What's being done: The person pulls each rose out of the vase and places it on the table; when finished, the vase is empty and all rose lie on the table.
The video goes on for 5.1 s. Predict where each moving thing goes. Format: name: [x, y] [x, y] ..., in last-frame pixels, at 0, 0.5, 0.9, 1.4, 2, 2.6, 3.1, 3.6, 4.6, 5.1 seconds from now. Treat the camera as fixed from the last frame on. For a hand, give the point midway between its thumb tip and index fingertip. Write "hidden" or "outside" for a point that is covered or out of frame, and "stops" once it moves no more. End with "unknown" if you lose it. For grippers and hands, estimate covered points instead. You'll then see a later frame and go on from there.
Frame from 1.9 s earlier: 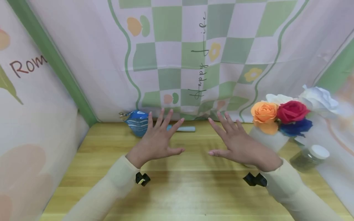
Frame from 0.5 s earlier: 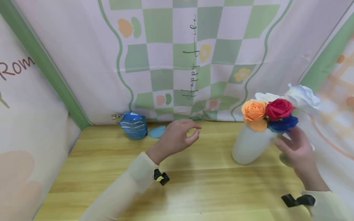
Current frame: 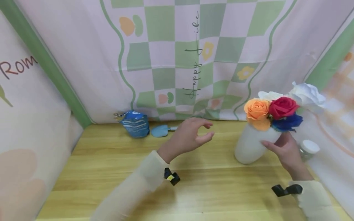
orange rose: [257, 112] [257, 112] [257, 112] [257, 112] [245, 118] [248, 115] [247, 115] [237, 114] [218, 107] [216, 105]
white vase: [253, 144] [250, 145] [244, 147] [242, 151] [244, 153] [243, 153] [244, 153] [243, 153] [242, 150] [242, 150]
left hand: [221, 130] [236, 134] [243, 128] [248, 126] [252, 125] [251, 125] [251, 122] [248, 119] [239, 111] [236, 109]
right hand: [274, 131] [269, 133] [263, 136] [259, 138] [258, 140] stops

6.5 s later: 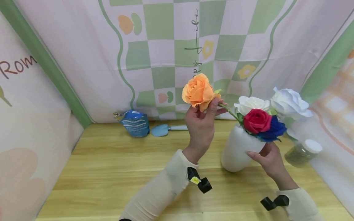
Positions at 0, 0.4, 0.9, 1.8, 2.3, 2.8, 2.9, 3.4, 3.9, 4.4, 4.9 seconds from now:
orange rose: [200, 93] [192, 88] [179, 84] [171, 84] [175, 107] [172, 124] [170, 127] [160, 140] [151, 144] [148, 149] [147, 151]
left hand: [224, 97] [215, 92] [200, 84] [188, 85] [191, 110] [186, 128] [183, 132] [172, 146] [162, 150] [158, 156] [154, 159]

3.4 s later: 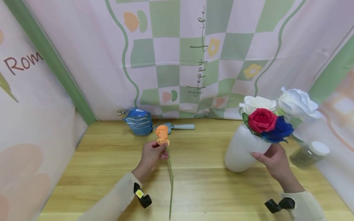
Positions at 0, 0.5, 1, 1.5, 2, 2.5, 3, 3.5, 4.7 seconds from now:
orange rose: [164, 139] [154, 142] [151, 147] [150, 150] stops
white vase: [244, 149] [244, 150] [245, 150] [245, 150] [245, 149] [245, 149] [245, 149] [244, 150] [245, 156]
left hand: [175, 145] [165, 149] [161, 154] [157, 158] [156, 157] [157, 156] [189, 152] [237, 134] [262, 129]

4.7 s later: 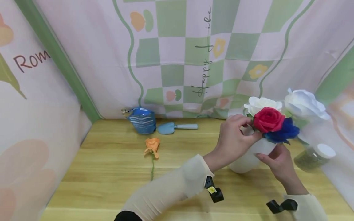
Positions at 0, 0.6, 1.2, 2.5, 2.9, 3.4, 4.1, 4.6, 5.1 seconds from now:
red rose: [269, 120] [270, 120] [270, 113] [264, 100] [257, 97] [241, 88] [217, 74] [196, 68] [181, 65]
white vase: [249, 157] [250, 157] [251, 155] [249, 153] [249, 152] stops
left hand: [267, 130] [267, 127] [267, 122] [262, 112] [258, 110] [247, 102] [230, 89] [213, 82] [200, 77]

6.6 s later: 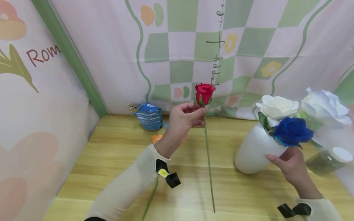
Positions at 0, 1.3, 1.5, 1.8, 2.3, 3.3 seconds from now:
red rose: [205, 97] [177, 136] [176, 139] [173, 140] [169, 141] [168, 142]
left hand: [212, 108] [182, 145] [181, 147] [179, 150] [174, 149] [168, 145]

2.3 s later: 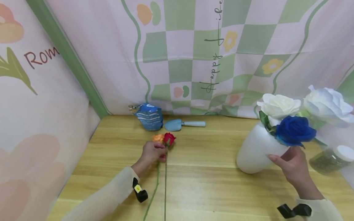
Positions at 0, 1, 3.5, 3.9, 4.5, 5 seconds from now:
blue rose: [295, 130] [295, 130] [298, 129] [303, 121] [291, 110] [275, 106]
white vase: [258, 149] [258, 149] [257, 166] [257, 167] [263, 158] [263, 152]
left hand: [175, 149] [169, 145] [296, 137] [297, 134] [286, 122] [277, 118]

